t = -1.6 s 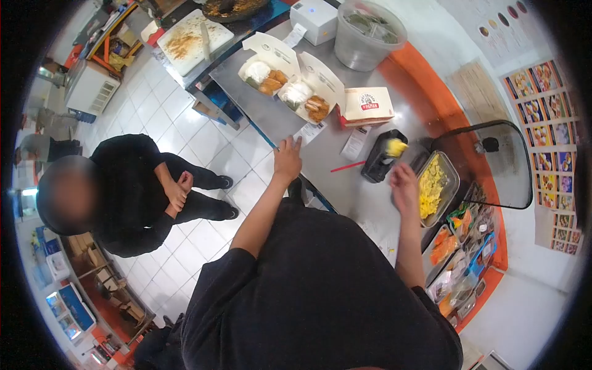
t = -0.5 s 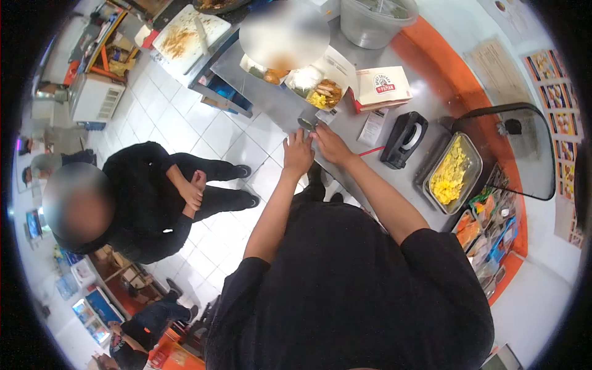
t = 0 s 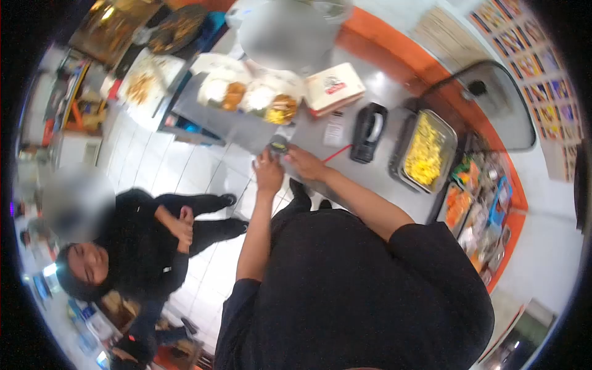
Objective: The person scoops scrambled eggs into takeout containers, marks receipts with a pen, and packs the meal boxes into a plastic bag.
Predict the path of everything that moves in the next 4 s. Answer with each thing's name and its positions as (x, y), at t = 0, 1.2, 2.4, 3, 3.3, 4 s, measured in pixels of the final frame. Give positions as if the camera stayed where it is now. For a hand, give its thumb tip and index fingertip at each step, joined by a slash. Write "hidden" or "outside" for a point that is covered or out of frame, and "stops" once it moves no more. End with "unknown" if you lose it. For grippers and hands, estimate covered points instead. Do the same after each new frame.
small metal scoop: (279, 146) (412, 168) (412, 168) (412, 170) (411, 169) (423, 158)
left hand: (281, 168)/(277, 154) (406, 187)/(411, 169) (406, 185)/(411, 168) (412, 186)/(411, 168) (407, 184)/(409, 168) (364, 195)/(366, 188)
right hand: (287, 159)/(285, 154) (413, 180)/(412, 180) (419, 174)/(417, 171) (416, 179)/(414, 178) (419, 175)/(416, 176) (434, 169)/(431, 168)

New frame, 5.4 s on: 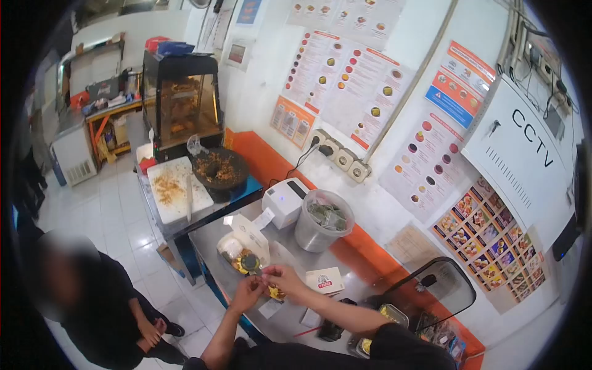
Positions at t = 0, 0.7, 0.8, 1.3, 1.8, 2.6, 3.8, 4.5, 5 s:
small metal scoop: (251, 264) (198, 353) (200, 364) (204, 365) (204, 362) (210, 334) (205, 349) (218, 339) (215, 364)
left hand: (265, 283)/(266, 285) (210, 367)/(210, 369) outside outside outside (215, 354)/(210, 351) (214, 364)/(208, 363) (223, 357)/(219, 354) outside
right hand: (265, 277)/(263, 273) (382, 92)/(391, 69) (386, 99)/(395, 75) (357, 177)/(359, 154) (339, 138)/(341, 108) unknown

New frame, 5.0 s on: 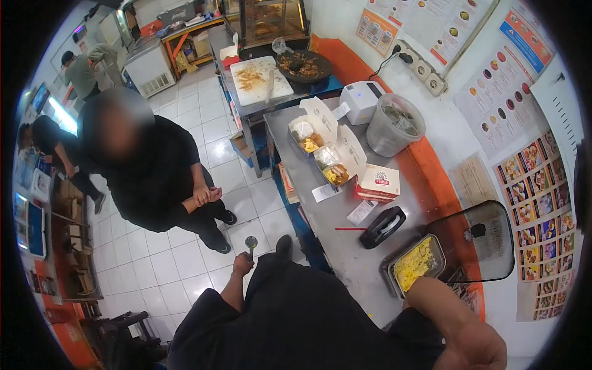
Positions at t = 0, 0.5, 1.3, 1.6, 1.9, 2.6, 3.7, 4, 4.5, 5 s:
small metal scoop: (251, 243) (251, 245) (339, 173) (372, 174) (405, 208) (389, 220) (246, 174) (256, 159) (372, 167) (429, 282)
left hand: (252, 263)/(250, 259) (252, 264)/(249, 260) (324, 200)/(325, 191) (349, 208)/(355, 199) (373, 235)/(382, 224) (369, 247)/(371, 244) (250, 208)/(252, 205) (260, 194)/(260, 192) (351, 203)/(352, 204) (410, 275)/(415, 267)

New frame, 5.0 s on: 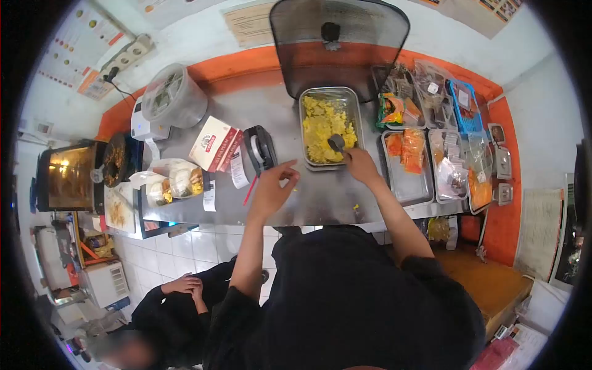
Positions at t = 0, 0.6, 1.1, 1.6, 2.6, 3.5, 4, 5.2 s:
small metal scoop: (337, 143) (355, 97) (364, 112) (364, 112) (364, 112) (364, 112) hidden hidden
black mesh food cover: (338, 44) (338, 44) (340, 43) (339, 142) (330, 133) stops
small clear sauce packet: hidden hidden hidden hidden (459, 175) (446, 141) (224, 158) (194, 174)
left hand: (297, 180)/(296, 164) (295, 150)/(291, 134) (354, 16)/(374, 3) (339, 209)/(344, 191) (363, 216)/(349, 202) (330, 267)/(322, 264) (323, 288)/(319, 288) (197, 236)/(194, 232)
right hand: (347, 155)/(347, 155) (361, 107)/(362, 107) (407, 198)/(405, 191) (462, 196)/(463, 195) (468, 175)/(468, 174) (464, 144)/(463, 140) (216, 163)/(215, 159) (232, 204)/(228, 201)

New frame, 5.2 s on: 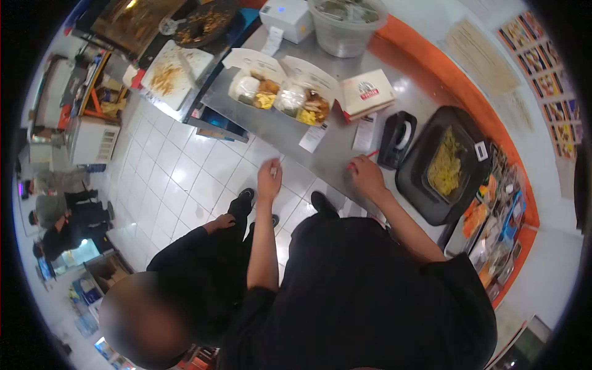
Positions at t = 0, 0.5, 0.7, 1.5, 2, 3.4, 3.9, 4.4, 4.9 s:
orange Mang Katsu takeout box: (303, 101) (303, 101) (303, 101) (303, 101) (303, 101) (315, 127) (318, 130) (318, 143) (319, 147)
red pen: (359, 161) (360, 168) (365, 160) (344, 162) (347, 163) (380, 145) stops
white paper receipt: (313, 138) (325, 140) (330, 145) (332, 144) (332, 145) hidden hidden hidden hidden
left hand: (279, 166)/(278, 160) (320, 162)/(323, 150) (328, 169)/(329, 156) (327, 176)/(333, 161) (327, 177)/(332, 163) (292, 145)/(281, 127) (301, 151)/(303, 123) (302, 153)/(290, 131) (310, 175)/(290, 140)
right hand: (355, 166)/(352, 159) (360, 175)/(358, 168) (360, 164)/(362, 162) (339, 158)/(341, 156) (340, 162)/(342, 160) (345, 149)/(347, 150) (330, 160)/(335, 137) (332, 150)/(344, 129) (330, 167)/(342, 136)

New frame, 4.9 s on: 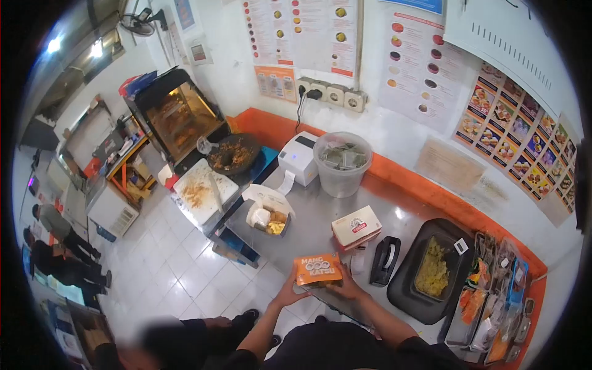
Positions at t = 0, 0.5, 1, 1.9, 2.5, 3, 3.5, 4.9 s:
orange Mang Katsu takeout box: (267, 216) (267, 216) (267, 216) (267, 216) (267, 216) (267, 216) (267, 216) (284, 232)
left hand: (311, 292)/(296, 265) (305, 284)/(303, 268) (303, 287)/(304, 271) (321, 282)/(322, 262) (321, 283)/(321, 262) (325, 280)/(319, 262) (325, 281)/(320, 262) (271, 237)/(262, 216)
right hand: (327, 287)/(337, 262) (336, 281)/(330, 266) (336, 280)/(331, 267) (381, 277)/(386, 275) (379, 285)/(378, 289) (345, 290)/(343, 294) (324, 280)/(327, 285) (309, 237)/(296, 228)

